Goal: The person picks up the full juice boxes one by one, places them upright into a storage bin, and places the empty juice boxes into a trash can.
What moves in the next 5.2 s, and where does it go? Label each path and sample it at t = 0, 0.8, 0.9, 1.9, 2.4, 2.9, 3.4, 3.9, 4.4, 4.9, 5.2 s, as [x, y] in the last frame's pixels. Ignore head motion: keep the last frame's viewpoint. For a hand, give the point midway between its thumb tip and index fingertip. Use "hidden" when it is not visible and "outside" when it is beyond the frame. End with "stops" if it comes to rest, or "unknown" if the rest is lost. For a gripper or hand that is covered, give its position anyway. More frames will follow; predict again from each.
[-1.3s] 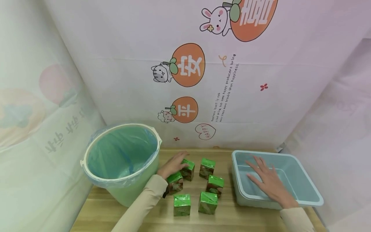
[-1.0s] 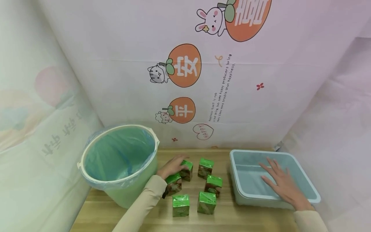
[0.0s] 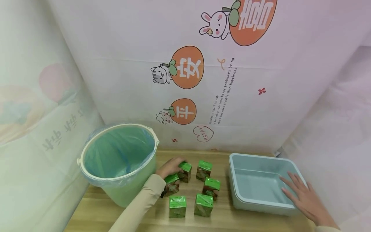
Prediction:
green juice box: [185, 172] [190, 165] [193, 164] [210, 161] [232, 165] [244, 169] [251, 171] [252, 178] [248, 188] [247, 190] [248, 191]
left hand: [190, 168] [195, 162] [198, 161] [217, 156] [238, 160] [252, 164] [258, 166] [258, 176] [250, 184] [249, 187] [249, 188]

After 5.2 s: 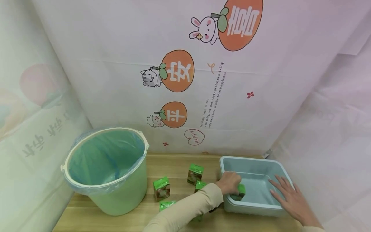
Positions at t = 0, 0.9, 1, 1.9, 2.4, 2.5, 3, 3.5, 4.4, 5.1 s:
green juice box: [195, 174] [195, 174] [195, 174] [195, 174] [195, 174] [195, 174] [196, 174] [197, 173] [206, 162] [222, 158]
left hand: [239, 190] [243, 185] [242, 182] [224, 168] [210, 165] [208, 166] [202, 173] [201, 173] [212, 158] [228, 154]

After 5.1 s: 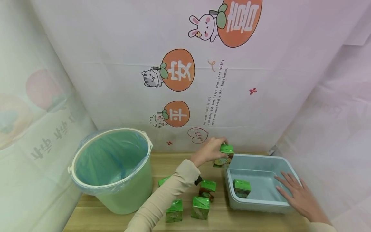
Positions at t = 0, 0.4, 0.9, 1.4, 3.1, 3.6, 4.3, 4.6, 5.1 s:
green juice box: [224, 156] [234, 157] [245, 159] [245, 167] [241, 177] stops
left hand: [232, 152] [242, 152] [253, 156] [253, 162] [243, 176] [245, 172] [238, 161] [230, 161] [221, 175]

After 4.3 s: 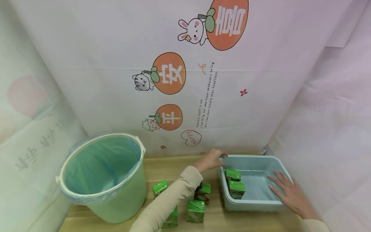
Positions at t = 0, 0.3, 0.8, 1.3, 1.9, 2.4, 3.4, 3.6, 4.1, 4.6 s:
green juice box: [203, 192] [203, 192] [203, 192] [203, 192] [203, 192] [202, 190] [214, 176] [218, 175] [233, 169] [250, 174]
left hand: [231, 162] [223, 162] [215, 177] [206, 188] [204, 190] [204, 186] [218, 173] [223, 172] [236, 166] [254, 170]

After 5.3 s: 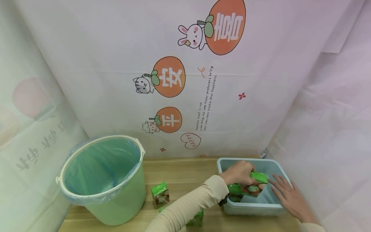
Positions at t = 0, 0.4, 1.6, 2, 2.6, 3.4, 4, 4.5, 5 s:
green juice box: [256, 184] [259, 186] [258, 196] [256, 195] stops
left hand: [258, 180] [262, 183] [256, 193] [258, 194] [261, 192] [256, 181] [232, 179] [207, 182] [184, 188]

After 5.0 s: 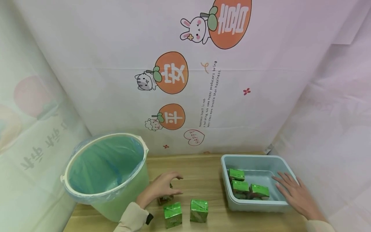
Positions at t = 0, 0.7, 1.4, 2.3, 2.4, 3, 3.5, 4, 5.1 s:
green juice box: [166, 195] [165, 192] [167, 190] [173, 182] [175, 180] [186, 173] [205, 163] [231, 159] [261, 165]
left hand: [187, 186] [173, 189] [170, 188] [176, 178] [178, 176] [190, 167] [212, 158] [238, 154] [270, 159]

